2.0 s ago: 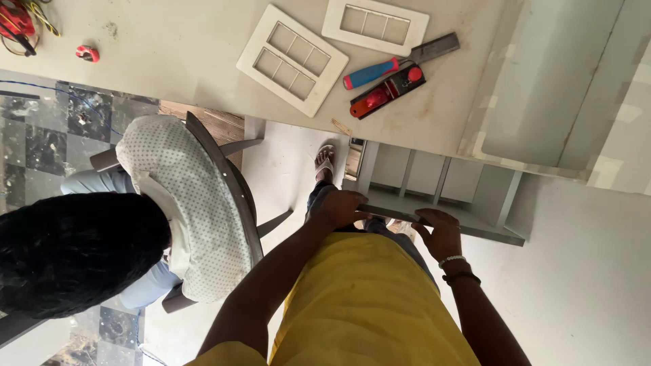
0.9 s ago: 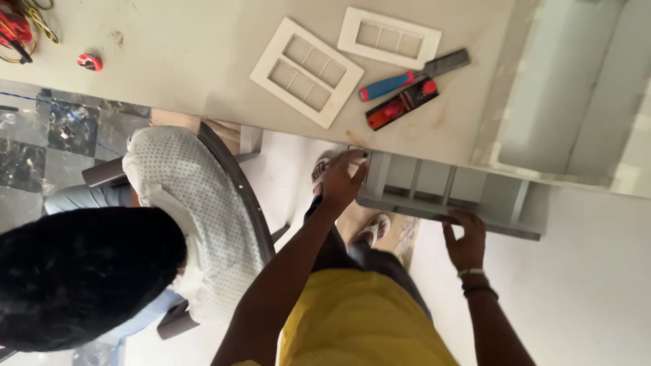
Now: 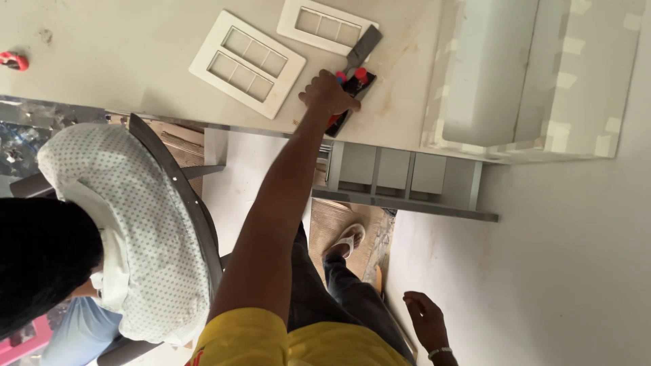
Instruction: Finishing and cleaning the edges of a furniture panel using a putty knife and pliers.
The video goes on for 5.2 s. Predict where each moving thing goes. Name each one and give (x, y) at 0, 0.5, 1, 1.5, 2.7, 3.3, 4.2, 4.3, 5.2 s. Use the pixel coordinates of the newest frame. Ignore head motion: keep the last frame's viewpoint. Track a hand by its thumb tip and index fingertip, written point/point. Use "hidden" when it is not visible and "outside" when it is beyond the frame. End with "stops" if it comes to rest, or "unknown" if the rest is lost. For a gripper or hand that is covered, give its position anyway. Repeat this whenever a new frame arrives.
putty knife with blue and pink handle: (350, 65) (350, 79) (412, 303) (440, 358) outside (531, 341) (549, 302) (547, 306) (536, 326)
red and black hand plane: (348, 102) (350, 118) (411, 315) outside outside (525, 359) (541, 323) (541, 327) (525, 342)
left hand: (355, 110)/(326, 79) (363, 128)/(334, 110) (412, 344)/(396, 276) outside/(409, 315) (427, 363)/outside (399, 215)/(399, 207) (413, 188)/(411, 181) (409, 191)/(406, 183) (340, 237)/(328, 223)
right hand: (410, 300)/(408, 295) (411, 284)/(409, 278) (421, 353)/(400, 287) (423, 351)/(417, 317) outside/(462, 332) (532, 332)/(514, 307) (542, 311)/(533, 287) (539, 313)/(530, 290) (528, 319)/(516, 299)

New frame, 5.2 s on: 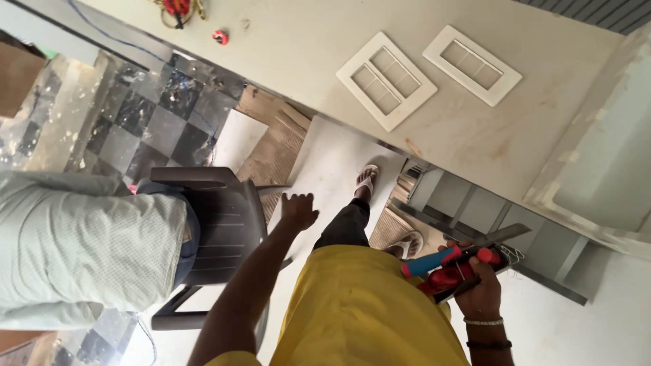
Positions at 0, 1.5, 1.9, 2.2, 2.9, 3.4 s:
putty knife with blue and pink handle: (463, 249) (503, 288) (557, 351) (445, 354) (412, 358) (372, 337)
red and black hand plane: (463, 273) (487, 306) outside outside (410, 361) hidden
left hand: (319, 212)/(310, 202) (389, 199)/(390, 191) (438, 231)/(439, 222) (430, 249)/(424, 241) (426, 249)/(424, 235) (440, 296)/(448, 275)
right hand: (473, 260)/(464, 244) (499, 306)/(502, 281) (570, 363)/(580, 339) (454, 360)/(464, 338) (415, 342)/(414, 342) (377, 334)/(378, 333)

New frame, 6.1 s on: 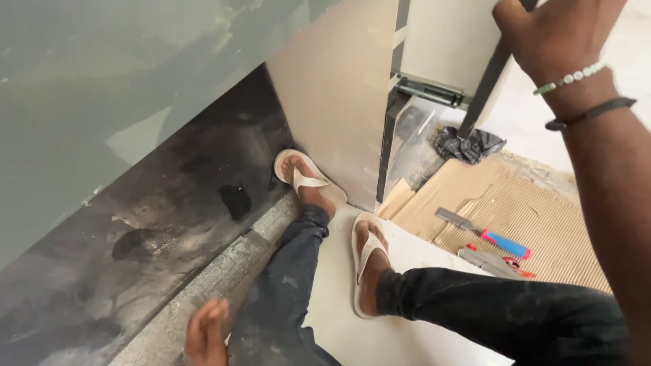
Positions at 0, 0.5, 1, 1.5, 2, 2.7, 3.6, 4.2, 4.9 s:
shallow grey drawer: (407, 140) (407, 140) (407, 140) (407, 140) (441, 87) (473, 113) (458, 140) (451, 151) (451, 151)
left hand: (217, 300)/(215, 294) (280, 267)/(284, 255) (367, 169)/(333, 138) (407, 136)/(347, 128) (428, 147)/(400, 134) (495, 179)/(487, 153) (550, 204)/(537, 171) (616, 196)/(554, 157) (601, 179)/(599, 154)

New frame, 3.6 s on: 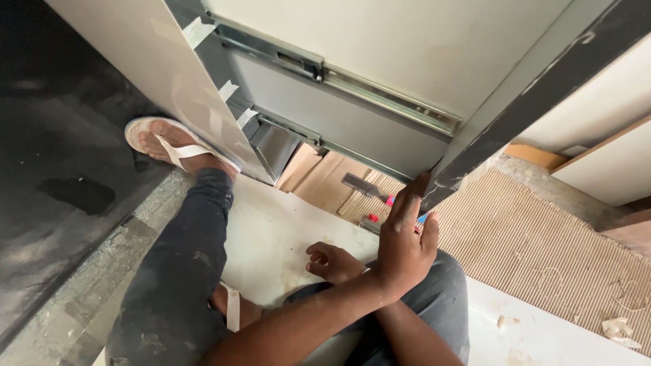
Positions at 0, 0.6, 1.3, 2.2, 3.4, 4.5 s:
shallow grey drawer: (273, 147) (273, 147) (273, 147) (273, 147) (273, 147) (311, 159)
left hand: (434, 216)/(425, 174) (479, 238)/(422, 175) (480, 201)/(479, 171) (550, 303)/(504, 209) (289, 164)/(241, 149) (352, 204)/(339, 196)
right hand: (308, 267)/(310, 254) (311, 264)/(313, 252) (311, 265)/(314, 255) (310, 272)/(312, 259) (291, 263)/(297, 253) (291, 269)/(292, 257)

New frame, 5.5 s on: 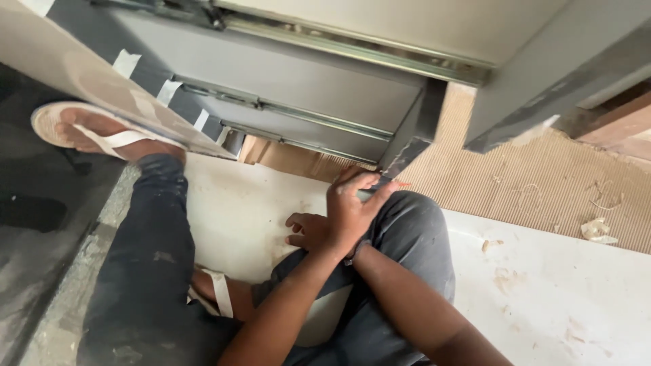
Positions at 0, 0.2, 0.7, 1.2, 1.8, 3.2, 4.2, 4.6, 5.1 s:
left hand: (395, 184)/(378, 177) (390, 183)/(376, 177) (376, 181)/(370, 167) (365, 172)/(361, 164) (391, 183)/(393, 171) (293, 231)/(288, 213) (195, 257)/(178, 228) (123, 130)/(61, 104) (129, 131)/(99, 120)
right hand: (290, 241)/(292, 226) (292, 243)/(293, 226) (442, 164)/(429, 156) (430, 122)/(431, 98) (436, 128)/(444, 130) (437, 105)/(502, 35) (456, 183)/(455, 178) (195, 138)/(197, 107) (154, 155)/(163, 111)

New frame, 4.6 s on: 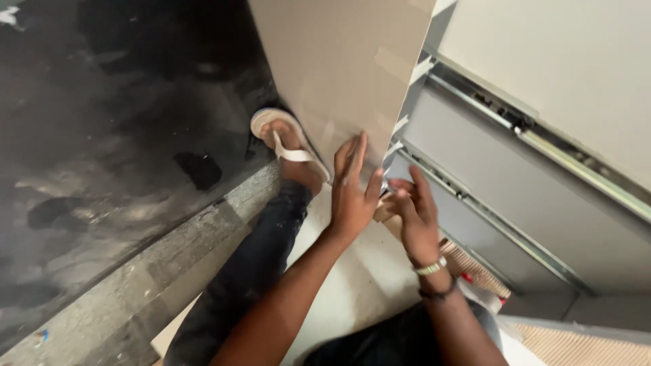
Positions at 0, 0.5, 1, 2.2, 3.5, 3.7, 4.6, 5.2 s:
strip of masking tape: (385, 178) (385, 178) (385, 178) (384, 202) (375, 237) (375, 233) (375, 232) hidden
strip of masking tape: (379, 200) (379, 200) (379, 200) (379, 200) (379, 200) (379, 200) (371, 216) (393, 215)
left hand: (379, 169)/(358, 132) (366, 167)/(354, 148) (358, 155)/(352, 150) (355, 183)/(347, 170) (362, 212)/(349, 191) (364, 211)/(355, 192) (364, 200)/(356, 197) (386, 236)/(385, 231)
right hand: (400, 196)/(407, 172) (371, 193)/(385, 162) (375, 191)/(387, 164) (383, 205)/(384, 212) (382, 234)/(376, 225) (379, 224)/(374, 212) (379, 223)/(373, 211) (397, 220)/(393, 218)

